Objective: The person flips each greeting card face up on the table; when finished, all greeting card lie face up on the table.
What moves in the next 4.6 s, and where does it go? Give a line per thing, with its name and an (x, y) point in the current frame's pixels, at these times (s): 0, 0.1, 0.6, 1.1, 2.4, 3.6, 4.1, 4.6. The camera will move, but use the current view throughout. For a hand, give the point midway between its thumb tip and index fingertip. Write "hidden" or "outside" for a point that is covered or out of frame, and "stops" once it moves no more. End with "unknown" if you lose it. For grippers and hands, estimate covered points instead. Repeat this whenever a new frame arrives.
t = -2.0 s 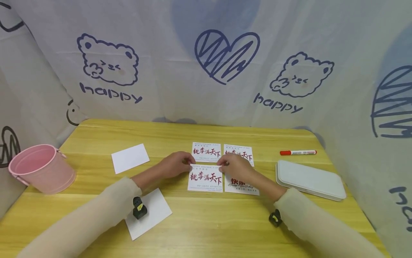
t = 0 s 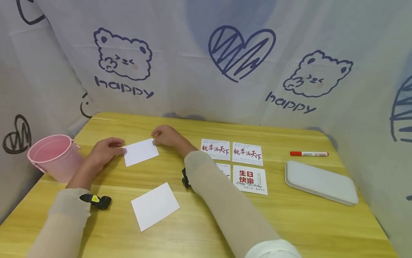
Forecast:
white greeting card with red calligraphy: (141, 152) (141, 152) (140, 152) (140, 152) (140, 151) (195, 157) (197, 163) (204, 151)
left hand: (129, 145) (129, 146) (130, 147) (129, 146) (130, 144) (182, 143) (187, 140) (203, 157)
right hand: (155, 138) (153, 139) (153, 142) (154, 142) (153, 139) (210, 146) (213, 155) (215, 150)

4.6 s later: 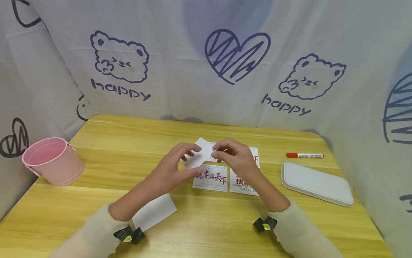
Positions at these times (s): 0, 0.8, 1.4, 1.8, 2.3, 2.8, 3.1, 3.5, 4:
white greeting card with red calligraphy: (200, 153) (194, 148) (197, 152) (193, 158) (181, 146) stops
left hand: (200, 158) (180, 143) (179, 142) (178, 142) (169, 133) (168, 135) (169, 137) (169, 139) (163, 149)
right hand: (211, 152) (211, 144) (214, 144) (209, 146) (195, 137) (191, 138) (192, 138) (191, 141) (187, 139)

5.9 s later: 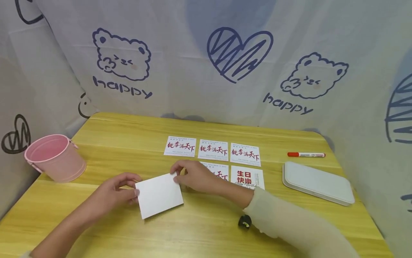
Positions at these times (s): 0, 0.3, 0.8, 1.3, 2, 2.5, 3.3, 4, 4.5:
dark floral greeting card with white back: (159, 196) (178, 186) (206, 174) (209, 159) (219, 159) (217, 164) (197, 180) (172, 171) (175, 171)
left hand: (143, 183) (161, 173) (190, 159) (192, 149) (208, 165) (200, 157) (185, 163) (164, 155) (167, 156)
right hand: (173, 175) (191, 168) (221, 163) (225, 167) (236, 152) (235, 152) (214, 165) (189, 160) (190, 161)

